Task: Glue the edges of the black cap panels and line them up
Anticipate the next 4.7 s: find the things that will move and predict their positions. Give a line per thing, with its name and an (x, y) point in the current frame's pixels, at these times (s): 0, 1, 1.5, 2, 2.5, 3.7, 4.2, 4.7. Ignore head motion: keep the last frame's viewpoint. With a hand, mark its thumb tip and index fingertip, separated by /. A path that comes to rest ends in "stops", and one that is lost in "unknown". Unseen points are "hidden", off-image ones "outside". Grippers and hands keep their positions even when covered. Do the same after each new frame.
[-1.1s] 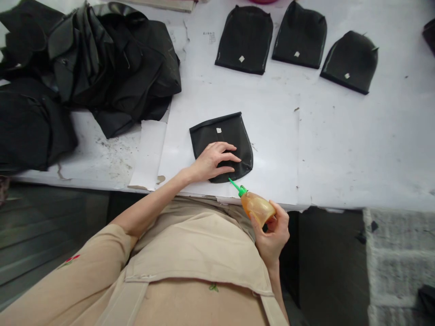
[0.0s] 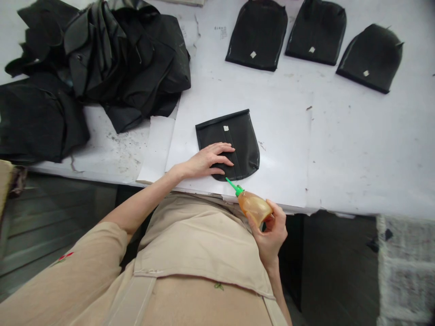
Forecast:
glue squeeze bottle with green nozzle: (254, 206) (248, 206) (298, 213) (292, 214) (278, 213) (273, 215) (261, 213) (254, 209)
black cap panel with white sticker: (228, 146) (227, 145) (231, 146) (234, 148) (235, 148) (235, 151) stops
left hand: (225, 173)/(232, 168) (226, 171)/(232, 167) (238, 170)/(241, 162) (250, 176)/(250, 159) (248, 177)/(250, 160) (245, 175)/(249, 162) (243, 172)/(248, 163) (217, 154)/(218, 149)
right hand: (248, 215)/(265, 202) (244, 213)/(260, 200) (308, 218)/(299, 205) (288, 219)/(309, 215) (268, 218)/(293, 214) (262, 221)/(287, 215) (253, 219)/(275, 211) (246, 217)/(267, 207)

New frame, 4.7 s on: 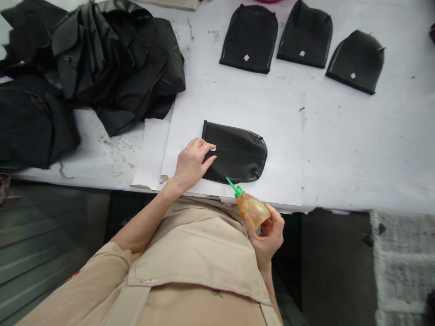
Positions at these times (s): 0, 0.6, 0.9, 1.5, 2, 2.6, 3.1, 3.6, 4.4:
glue squeeze bottle with green nozzle: (252, 209) (240, 202) (234, 200) (229, 198) (227, 197) (273, 189) (303, 180) (304, 179) hidden
left hand: (214, 156)/(215, 150) (206, 159)/(200, 159) (200, 160)/(199, 161) (196, 164)/(199, 157) (196, 164)/(197, 157) (198, 161)/(197, 155) (196, 152)/(200, 153) (199, 143)/(197, 147) (220, 138)/(213, 137)
right hand: (245, 217)/(265, 207) (233, 212)/(251, 198) (228, 209)/(245, 195) (223, 207)/(239, 191) (222, 205)/(237, 188) (283, 189)/(272, 181) (316, 183)/(307, 175) (319, 180)/(309, 173) unknown

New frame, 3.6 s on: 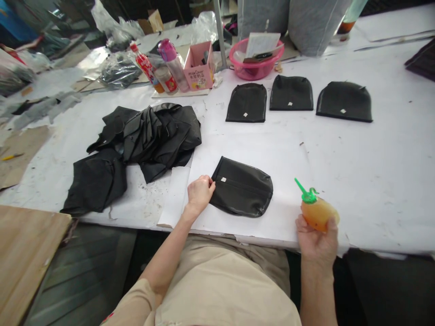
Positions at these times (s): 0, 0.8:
left hand: (213, 182)/(212, 186) (230, 179)/(224, 177)

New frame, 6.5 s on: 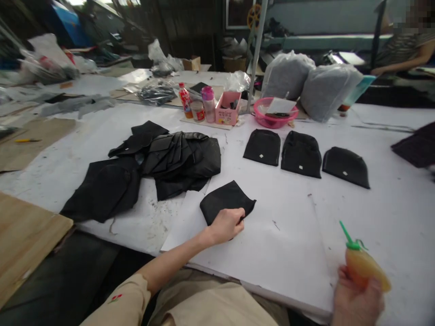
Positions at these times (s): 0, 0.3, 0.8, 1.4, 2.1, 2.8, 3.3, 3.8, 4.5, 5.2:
glue squeeze bottle with green nozzle: (364, 266) (365, 268) (362, 268) (358, 270) (361, 272) (366, 275) (364, 273) (352, 266) (301, 225) (298, 220)
black cap panel with white sticker: (227, 204) (238, 212) (234, 212) (241, 214) (248, 208) (248, 213) (253, 231) (246, 220) stops
left hand: (239, 221)/(242, 223) (241, 248)/(249, 233) (219, 226)/(226, 222) (232, 205)/(231, 209) (255, 207)/(250, 208) (258, 200)/(259, 205) (273, 200)/(263, 201) (259, 212)/(260, 205) (259, 226)/(261, 206) (258, 226)/(261, 208)
right hand: (366, 275)/(372, 270) (375, 277)/(367, 271) (370, 277)/(365, 269) (367, 278)/(362, 268) (372, 278)/(362, 270) (377, 281)/(366, 273) (376, 281)/(363, 272) (359, 270)/(357, 268) (297, 228)/(311, 222) (293, 222)/(306, 214)

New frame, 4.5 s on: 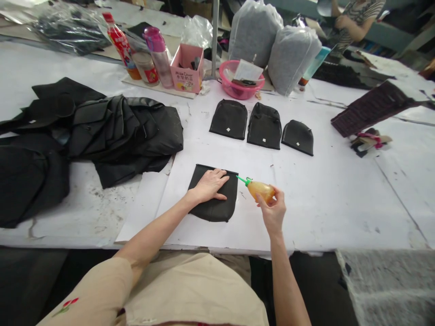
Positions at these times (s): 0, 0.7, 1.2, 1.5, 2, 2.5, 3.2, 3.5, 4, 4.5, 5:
glue squeeze bottle with green nozzle: (260, 190) (258, 187) (259, 188) (258, 191) (260, 200) (260, 208) (259, 223) (260, 226) (259, 234) (259, 241) (258, 245)
left hand: (225, 197)/(228, 179) (225, 197)/(227, 180) (225, 198)/(228, 180) (224, 197)/(227, 180) (224, 197)/(228, 179) (224, 197)/(227, 179) (223, 196)/(227, 181) (225, 219)/(228, 212) (225, 217)/(226, 213) stops
right hand: (256, 194)/(269, 187) (254, 189)/(265, 181) (254, 189)/(265, 181) (254, 192)/(265, 184) (255, 201)/(266, 192) (255, 211)/(267, 201) (255, 226)/(267, 215) (254, 229)/(267, 218) (254, 238)/(267, 226) (254, 245)/(266, 233) (253, 248)/(266, 237)

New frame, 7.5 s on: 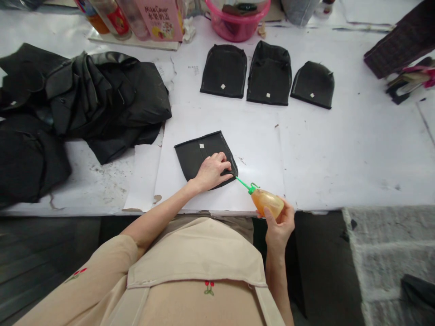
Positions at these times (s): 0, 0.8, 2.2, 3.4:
glue squeeze bottle with green nozzle: (266, 203) (260, 203) (251, 202) (238, 207)
left hand: (231, 175)/(228, 172) (231, 174)/(230, 170) (214, 178)/(219, 171) (205, 181)/(215, 172)
right hand: (265, 206)/(277, 199) (253, 207)/(270, 199) (246, 208)/(262, 198) (232, 213)/(247, 201)

